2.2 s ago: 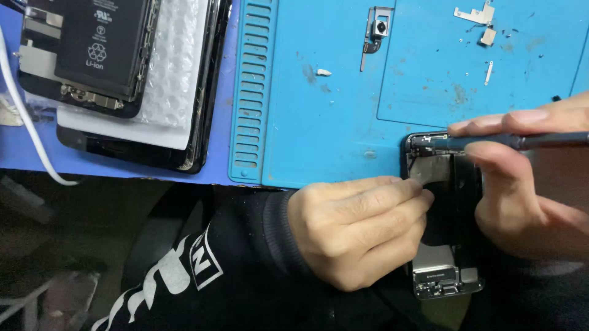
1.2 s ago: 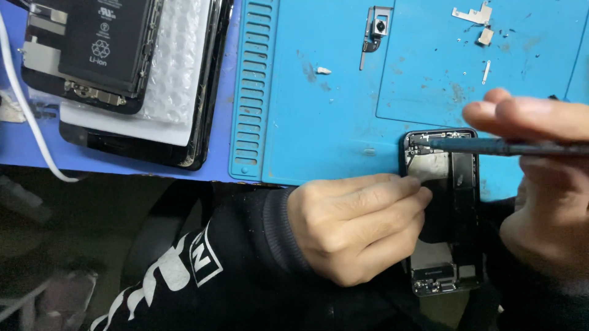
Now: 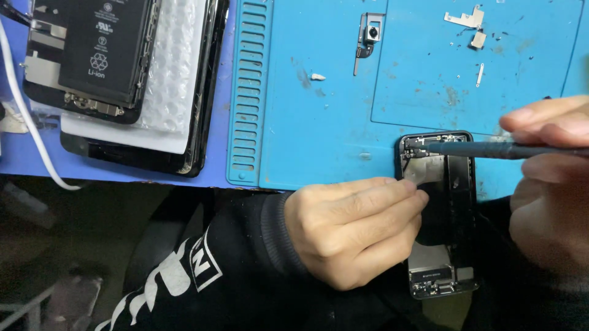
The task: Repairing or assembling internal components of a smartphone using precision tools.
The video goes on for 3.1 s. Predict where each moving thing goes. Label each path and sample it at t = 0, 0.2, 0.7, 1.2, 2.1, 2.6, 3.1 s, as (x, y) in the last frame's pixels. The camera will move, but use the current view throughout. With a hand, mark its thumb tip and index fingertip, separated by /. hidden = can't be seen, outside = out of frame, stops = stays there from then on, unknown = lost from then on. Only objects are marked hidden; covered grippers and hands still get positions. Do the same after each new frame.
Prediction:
opened smartphone chassis: (438, 214) (437, 216) (436, 218) (434, 217) (436, 222) (439, 223) (451, 226)
slim gray metal screwdriver: (511, 150) (510, 147) (508, 147) (510, 143) (516, 149) (518, 157) (585, 191)
left hand: (385, 221)/(410, 212) (390, 225)/(408, 215) (385, 227)/(408, 214) (384, 227)/(407, 217) (384, 228)/(408, 219) (387, 230)/(410, 220) (400, 230)/(419, 225)
right hand: (498, 158)/(532, 120) (512, 155)/(539, 126) (571, 160)/(554, 154) (534, 142)/(547, 106) (537, 142)/(559, 95) (549, 151)/(540, 150) (550, 207)/(556, 175)

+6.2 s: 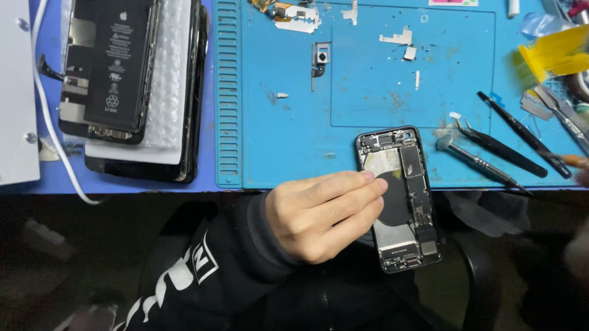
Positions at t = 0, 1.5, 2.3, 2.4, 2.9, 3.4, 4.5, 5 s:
opened smartphone chassis: (399, 200) (385, 186) (390, 181) (388, 182) (392, 182) (393, 183) (390, 186) (390, 189)
thick-handled screwdriver with orange collar: hidden (473, 114) (468, 111) (464, 110) (464, 116) (463, 111) (461, 120) (465, 122)
left hand: (359, 205)/(375, 195) (352, 199)/(367, 191) (354, 190)/(366, 185) (354, 192)/(369, 185) (356, 194)/(371, 185) (357, 195)/(372, 186) (358, 199)/(370, 188) (357, 203)/(370, 191)

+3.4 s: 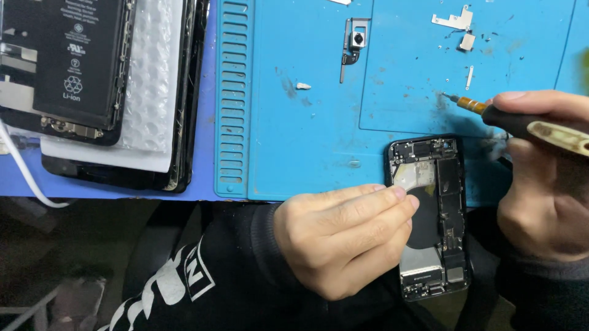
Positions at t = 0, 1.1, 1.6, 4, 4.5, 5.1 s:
slim gray metal screwdriver: (516, 166) (516, 166) (516, 166) (516, 166) (517, 162) (529, 153)
thick-handled screwdriver with orange collar: (523, 126) (523, 139) (528, 143) hidden hidden hidden
right hand: (510, 121)/(506, 109) (466, 121)/(495, 108) (456, 124)/(484, 116) unknown

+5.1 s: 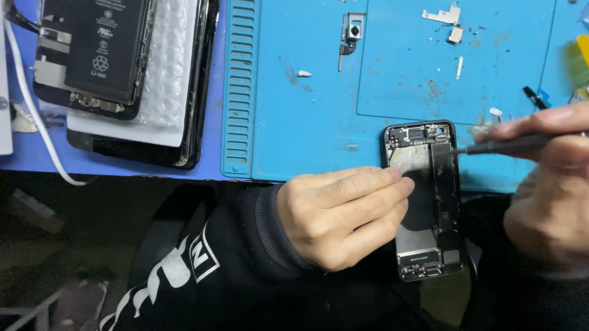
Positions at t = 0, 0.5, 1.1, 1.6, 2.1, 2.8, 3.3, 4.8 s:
slim gray metal screwdriver: (525, 143) (457, 120) (447, 127) (451, 125) (456, 132) (467, 131) (461, 135) (475, 134)
right hand: (566, 151)/(519, 134) (521, 157)/(505, 138) (491, 149)/(493, 130) (475, 118)/(473, 100) (455, 126)/(453, 108) (541, 129)/(521, 114) (550, 122)/(532, 96) (534, 125)/(527, 105)

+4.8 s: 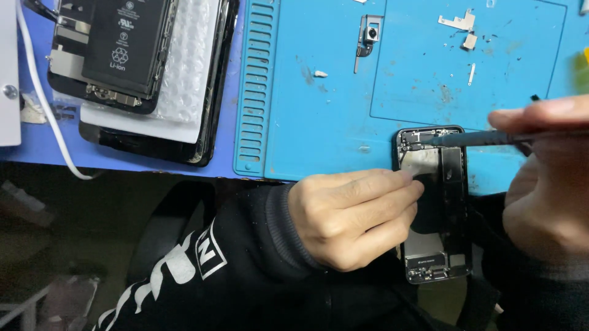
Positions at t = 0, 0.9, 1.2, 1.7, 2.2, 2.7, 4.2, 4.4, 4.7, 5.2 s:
opened smartphone chassis: (433, 204) (437, 209) (436, 210) (437, 211) (436, 210) (435, 210) (462, 223) (446, 216) (430, 214) (428, 212)
slim gray metal screwdriver: (511, 137) (511, 150) (511, 151) (509, 139) (511, 148) (517, 147) (506, 168) stops
thick-handled screwdriver with orange collar: hidden hidden hidden hidden hidden hidden hidden hidden (524, 179) (510, 182)
left hand: (386, 211)/(404, 202) (389, 211)/(408, 206) (390, 213)/(407, 207) (392, 213)/(409, 207) (389, 215)/(408, 207) (389, 214)/(407, 208) (403, 224)/(433, 213) (393, 218)/(416, 208) (392, 217)/(403, 210) (392, 218)/(403, 210)
right hand: (545, 131)/(539, 110) (540, 141)/(540, 136) (540, 150)/(543, 137) (544, 145)/(550, 111) (557, 152)/(549, 108) (516, 143)/(524, 134) unknown

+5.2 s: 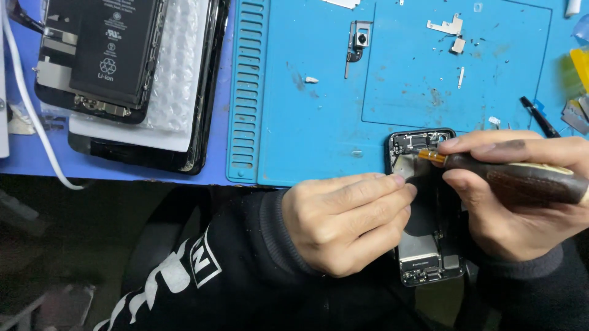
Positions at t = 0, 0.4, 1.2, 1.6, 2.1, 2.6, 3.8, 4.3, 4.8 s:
thick-handled screwdriver with orange collar: (502, 175) (538, 152) (543, 116) (522, 119) (516, 128) (515, 130) hidden hidden hidden
left hand: (390, 214)/(400, 205) (392, 209)/(399, 205) (388, 208)/(401, 202) (391, 209)/(402, 200) (389, 212)/(403, 203) (390, 209)/(401, 203) (390, 211)/(399, 204) (388, 203)/(398, 196) (386, 210)/(408, 194)
right hand: (455, 160)/(484, 154) (513, 160)/(535, 147) (516, 126)/(540, 115) (486, 125)/(519, 119) (478, 124)/(510, 110) (454, 122)/(491, 115) unknown

